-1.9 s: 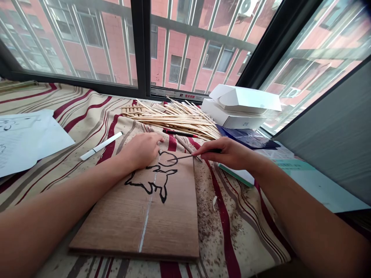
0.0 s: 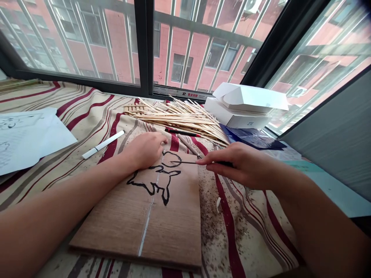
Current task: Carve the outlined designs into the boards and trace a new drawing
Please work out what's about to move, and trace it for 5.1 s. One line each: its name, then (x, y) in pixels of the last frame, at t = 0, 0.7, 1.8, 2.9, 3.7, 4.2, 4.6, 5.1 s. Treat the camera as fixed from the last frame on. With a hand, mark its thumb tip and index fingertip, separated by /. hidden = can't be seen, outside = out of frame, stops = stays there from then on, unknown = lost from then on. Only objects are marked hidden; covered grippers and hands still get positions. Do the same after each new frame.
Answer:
wooden board with outlined drawings: (148, 200) (148, 200) (144, 192) (147, 194) (148, 192) (147, 193) (151, 197) (151, 197)
thin metal tool with black handle: (201, 163) (195, 167) (175, 155) (176, 162) (175, 161) (179, 151) (195, 153) (214, 154)
left hand: (160, 145)/(166, 144) (159, 144)/(166, 143) (145, 138)/(143, 139) (143, 138)/(146, 139) (145, 139)/(147, 138) (146, 140)/(146, 144) (152, 140)/(152, 142) (152, 139)/(154, 142)
right hand: (209, 167)/(198, 168) (205, 172)/(198, 177) (184, 161)/(177, 159) (186, 168)/(175, 160) (185, 170)/(174, 160) (190, 156)/(177, 149) (205, 142)/(201, 140) (184, 142)/(183, 137)

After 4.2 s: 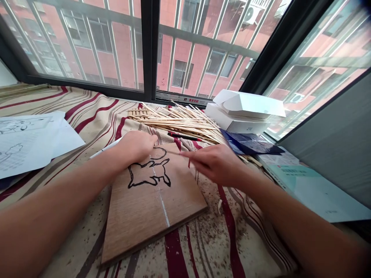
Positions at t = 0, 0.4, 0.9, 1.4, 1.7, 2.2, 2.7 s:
wooden board with outlined drawings: (153, 193) (157, 198) stops
thin metal tool with black handle: (183, 154) (199, 156) (216, 158) hidden hidden hidden hidden
wooden-handled carving knife: (193, 150) (193, 150) (195, 152) (170, 127) (165, 133) (154, 136) (148, 137)
left hand: (152, 143)/(151, 146) (157, 143)/(157, 145) stops
right hand: (194, 159)/(181, 152) (208, 146)/(204, 144) (187, 146)/(186, 141) (158, 108)/(164, 114) (156, 114)/(163, 123) (145, 120)/(150, 127) (141, 128)/(146, 135)

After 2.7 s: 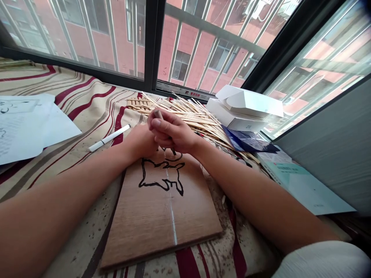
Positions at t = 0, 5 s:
right hand: (151, 119)/(153, 127) (156, 108)/(161, 122)

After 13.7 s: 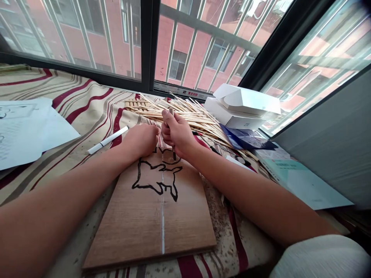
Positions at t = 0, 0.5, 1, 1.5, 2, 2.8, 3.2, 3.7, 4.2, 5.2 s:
wooden board with outlined drawings: (155, 199) (155, 193) (155, 186) (154, 178) (186, 126) (171, 173) (173, 150) (165, 175) (166, 185) (172, 177)
wooden-handled carving knife: (173, 133) (169, 134) (188, 158) (215, 192) hidden hidden hidden (214, 133) (213, 142) (211, 147)
right hand: (158, 104)/(167, 120) (154, 107)/(165, 127) (144, 200)/(165, 183) (152, 241)/(150, 222) (227, 142)/(239, 144) unknown

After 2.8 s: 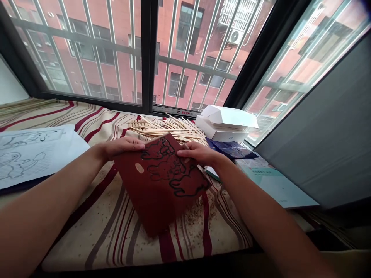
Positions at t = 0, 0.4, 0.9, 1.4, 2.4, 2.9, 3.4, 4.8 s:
wooden board with outlined drawings: (161, 179) (164, 161) (157, 182) (158, 189) (164, 184) stops
wooden-handled carving knife: hidden hidden (195, 147) (194, 154) (194, 158) (196, 150) hidden hidden
white sketch papers: (34, 153) (34, 153) (34, 153) (34, 153) (34, 153) (22, 152) (55, 124) (109, 146)
left hand: (146, 146)/(145, 151) (142, 135)/(149, 134) (152, 141)/(156, 140) (160, 149)/(160, 143) (160, 153)/(163, 152) (34, 178)/(52, 153) (45, 125)/(46, 115) unknown

